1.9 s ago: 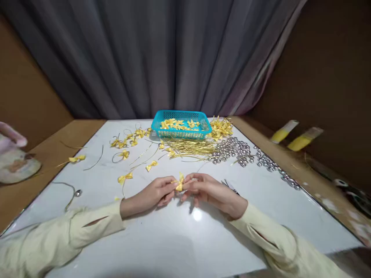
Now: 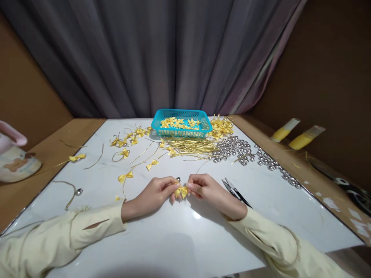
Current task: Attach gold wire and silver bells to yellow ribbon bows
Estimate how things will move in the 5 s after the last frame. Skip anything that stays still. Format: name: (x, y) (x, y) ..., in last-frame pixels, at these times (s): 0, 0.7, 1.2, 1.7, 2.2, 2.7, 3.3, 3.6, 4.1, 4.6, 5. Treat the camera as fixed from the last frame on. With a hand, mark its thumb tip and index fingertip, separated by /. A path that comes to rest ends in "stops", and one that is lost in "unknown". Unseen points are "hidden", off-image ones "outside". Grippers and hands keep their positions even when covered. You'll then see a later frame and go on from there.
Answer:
yellow ribbon bow: (181, 192) (182, 194) (179, 190) (178, 192) (178, 191) (178, 190) (182, 204) (183, 201) (183, 204) stops
left hand: (180, 184)/(179, 196) (182, 188)/(185, 191) (184, 189)/(183, 190) (180, 182)/(178, 187) (178, 182)/(176, 187) (178, 181)/(176, 185) (184, 191)/(181, 196) (183, 190)/(181, 189) (181, 195)/(182, 193) stops
right hand: (184, 185)/(193, 194) (182, 179)/(191, 190) (178, 189)/(185, 193) (179, 190)/(186, 198) (183, 185)/(187, 194) (231, 198)/(237, 193) (200, 206)/(185, 200) (201, 204)/(192, 204) (197, 210)/(182, 199) (192, 212)/(181, 205) (188, 208)/(181, 208)

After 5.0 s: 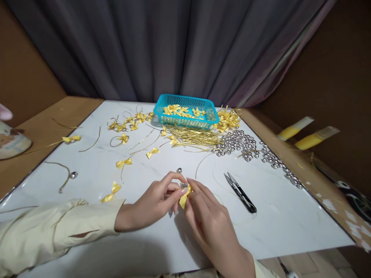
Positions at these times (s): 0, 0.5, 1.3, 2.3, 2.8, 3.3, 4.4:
yellow ribbon bow: (185, 197) (186, 198) (181, 181) (189, 211) (192, 203) (194, 214) (189, 224)
left hand: (185, 188)/(186, 186) (186, 191)/(187, 186) (181, 174)/(180, 174) (188, 204)/(193, 196) (191, 196)/(190, 192) (188, 216)/(189, 216) (185, 221)/(177, 226)
right hand: (191, 201)/(183, 200) (194, 205)/(185, 203) (272, 190)/(263, 186) (196, 208)/(195, 217) (209, 193)/(202, 202) (200, 214)/(204, 216) (194, 222)/(200, 229)

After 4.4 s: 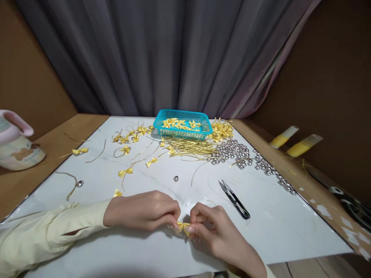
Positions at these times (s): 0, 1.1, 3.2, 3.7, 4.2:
yellow ribbon bow: (184, 228) (157, 198) stops
yellow ribbon bow with gold wire: (79, 151) (79, 151) (81, 152) (88, 151) (148, 180)
left hand: (179, 222)/(171, 228) (108, 178)/(119, 176) (83, 152)/(90, 151) (86, 151)/(95, 150) (134, 181)/(149, 180)
right hand: (187, 224)/(193, 231) (184, 182)/(182, 184) unknown

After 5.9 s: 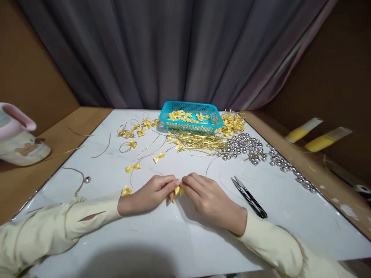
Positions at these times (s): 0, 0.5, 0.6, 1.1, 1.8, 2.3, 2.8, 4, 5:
left hand: (179, 181)/(173, 197) (179, 182)/(170, 197) (179, 182)/(171, 197) (180, 181)/(171, 196) (180, 181)/(172, 196) (180, 181)/(172, 195) (180, 180)/(174, 195) (179, 181)/(170, 192) (181, 190)/(178, 199)
right hand: (185, 190)/(182, 191) (190, 182)/(185, 184) (189, 186)/(182, 185) (187, 187)/(181, 188) (187, 186)/(180, 185) (190, 176)/(188, 178) (186, 182)/(184, 179) (178, 195)/(184, 191) (185, 191)/(182, 200)

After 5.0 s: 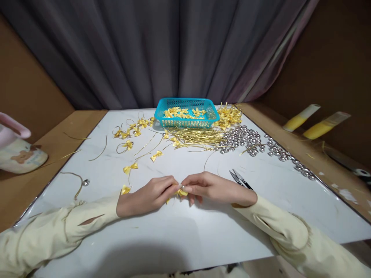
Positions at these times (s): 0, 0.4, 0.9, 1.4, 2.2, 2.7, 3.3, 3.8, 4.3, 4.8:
yellow ribbon bow with gold wire: (181, 192) (182, 191) (179, 187) (177, 183) (179, 184) (179, 185) (178, 174) (182, 179) (181, 180) (180, 186)
left hand: (178, 187)/(176, 196) (178, 187)/(176, 196) (178, 185)/(168, 195) (177, 182)/(166, 192) (176, 183)/(174, 193) (176, 183)/(175, 192) (178, 173)/(175, 180) (183, 186)/(184, 183) (183, 183)/(181, 195) (183, 188)/(179, 199)
right hand: (182, 188)/(180, 197) (183, 192)/(176, 195) (184, 189)/(180, 184) (186, 189)/(185, 190) (200, 164)/(190, 163) (187, 182)/(185, 187) (192, 177)/(183, 166) (186, 174)/(185, 181) (192, 176)/(187, 179) (188, 185)/(182, 188)

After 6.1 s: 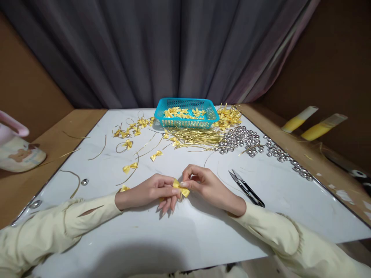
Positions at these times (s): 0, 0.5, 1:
right hand: (179, 182)/(185, 184) (186, 172)/(191, 175) (235, 133)/(241, 137)

